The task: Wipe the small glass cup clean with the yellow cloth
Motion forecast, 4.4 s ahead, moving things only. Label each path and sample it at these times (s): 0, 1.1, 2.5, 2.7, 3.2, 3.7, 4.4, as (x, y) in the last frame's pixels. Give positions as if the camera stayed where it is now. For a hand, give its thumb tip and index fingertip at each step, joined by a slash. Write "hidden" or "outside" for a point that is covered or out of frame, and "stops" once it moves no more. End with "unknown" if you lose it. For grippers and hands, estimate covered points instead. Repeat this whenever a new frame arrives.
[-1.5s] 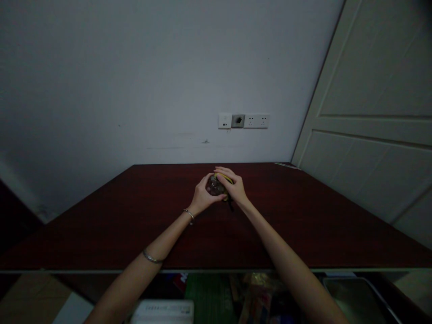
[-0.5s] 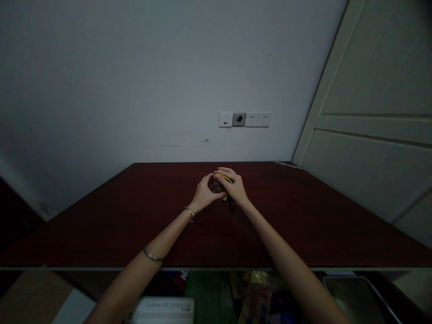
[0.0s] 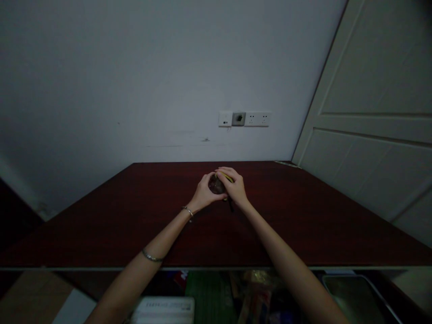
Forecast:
left hand: (225, 195)/(217, 173) (220, 183)/(220, 180) (226, 199)/(216, 173) (224, 195)/(213, 172) (225, 195)/(215, 173) (224, 197)/(216, 173) (222, 193)/(214, 173)
right hand: (219, 174)/(216, 171) (216, 193)/(217, 166) (223, 171)/(218, 168) (221, 176)/(216, 171) (220, 177)/(215, 172) stops

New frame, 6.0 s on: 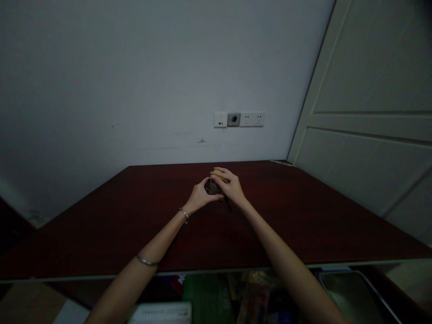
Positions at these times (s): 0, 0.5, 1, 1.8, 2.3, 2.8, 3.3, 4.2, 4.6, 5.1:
yellow and black cloth: (222, 181) (223, 186) (224, 188) (218, 180) (222, 183) (218, 181) (221, 187) (220, 186) (213, 182) (213, 180)
left hand: (221, 196)/(215, 179) (221, 194)/(216, 180) (221, 193)/(217, 180) (215, 184)/(215, 183) (215, 193)/(208, 170) (216, 196)/(210, 178) (218, 198)/(212, 175) (219, 202)/(215, 179) (217, 196)/(213, 178) (217, 193)/(213, 178)
right hand: (214, 178)/(210, 173) (215, 176)/(212, 172) (218, 173)/(215, 170) (208, 197)/(212, 166) (211, 180)/(219, 165) (208, 184)/(213, 168) (217, 175)/(213, 169) (212, 181)/(208, 178) (208, 186)/(203, 183) (210, 184)/(204, 181)

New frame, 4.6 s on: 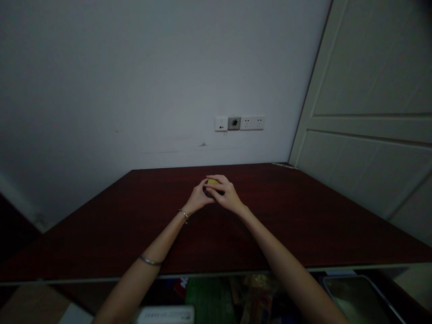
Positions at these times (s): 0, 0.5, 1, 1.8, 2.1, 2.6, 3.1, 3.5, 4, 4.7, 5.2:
yellow and black cloth: (215, 184) (214, 183) (215, 182) (223, 192) (215, 183) (214, 185) (222, 190) (219, 185) (222, 187) (220, 193) (220, 191)
left hand: (219, 199)/(214, 181) (219, 196)/(215, 181) (219, 193)/(214, 182) (219, 193)/(217, 183) (217, 195)/(214, 184) (217, 197)/(215, 184) (219, 194)/(216, 182) (215, 185)/(215, 186) unknown
right hand: (210, 189)/(205, 185) (211, 187)/(206, 184) (212, 186)/(207, 181) (217, 180)/(214, 175) (210, 190)/(206, 186) (210, 190)/(205, 188) (221, 176)/(213, 172) (209, 200)/(211, 170) (212, 187)/(218, 171) (214, 185)/(210, 178) (214, 185)/(210, 180)

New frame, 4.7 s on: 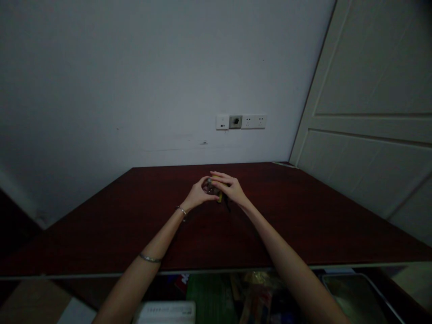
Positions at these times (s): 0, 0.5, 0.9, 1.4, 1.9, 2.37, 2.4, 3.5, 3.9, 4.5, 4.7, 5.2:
left hand: (218, 198)/(213, 178) (218, 197)/(211, 174) (220, 199)/(213, 173) (219, 197)/(212, 174) (218, 197)/(214, 174) (217, 196)/(213, 177) (218, 196)/(213, 176) (220, 194)/(214, 179) (219, 190)/(218, 184) (214, 189)/(215, 183) (218, 200)/(215, 177) (220, 201)/(214, 178)

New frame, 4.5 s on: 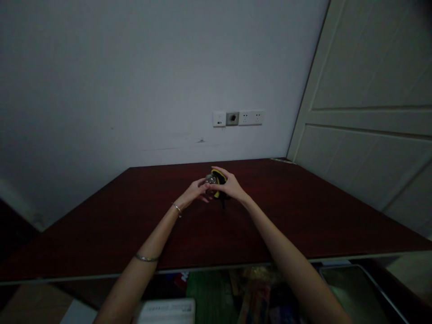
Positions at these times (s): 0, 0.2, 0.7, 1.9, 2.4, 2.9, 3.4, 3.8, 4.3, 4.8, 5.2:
left hand: (212, 186)/(213, 181) (216, 197)/(212, 175) (217, 199)/(212, 176) (220, 200)/(215, 177) (221, 197)/(216, 178) (222, 195)/(219, 185) (221, 193)/(218, 185) (220, 191)/(218, 183) (217, 190)/(214, 180) (213, 189)/(212, 179) (215, 196)/(210, 172)
right hand: (210, 187)/(211, 168) (210, 184)/(212, 168) (216, 173)/(210, 169) (214, 178)/(208, 176) (216, 177)/(209, 174) (215, 177)/(208, 176) (216, 175)/(210, 175) (215, 179)/(209, 177) (214, 188)/(209, 167) (210, 195)/(210, 170) (213, 182)/(211, 173)

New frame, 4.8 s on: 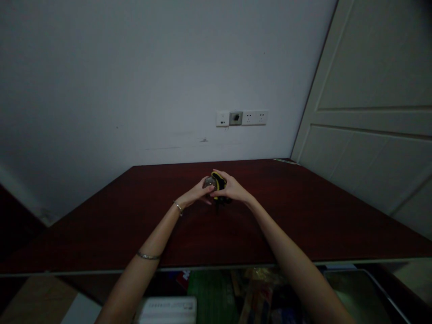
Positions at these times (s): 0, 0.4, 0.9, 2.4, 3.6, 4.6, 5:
left hand: (215, 189)/(215, 179) (218, 195)/(213, 172) (220, 197)/(215, 177) (220, 199)/(216, 176) (220, 192)/(216, 180) stops
right hand: (213, 195)/(212, 169) (215, 182)/(214, 172) (219, 172)/(215, 169) (215, 182)/(210, 176) (213, 183)/(208, 179) (217, 176)/(212, 173) (218, 175)/(213, 172)

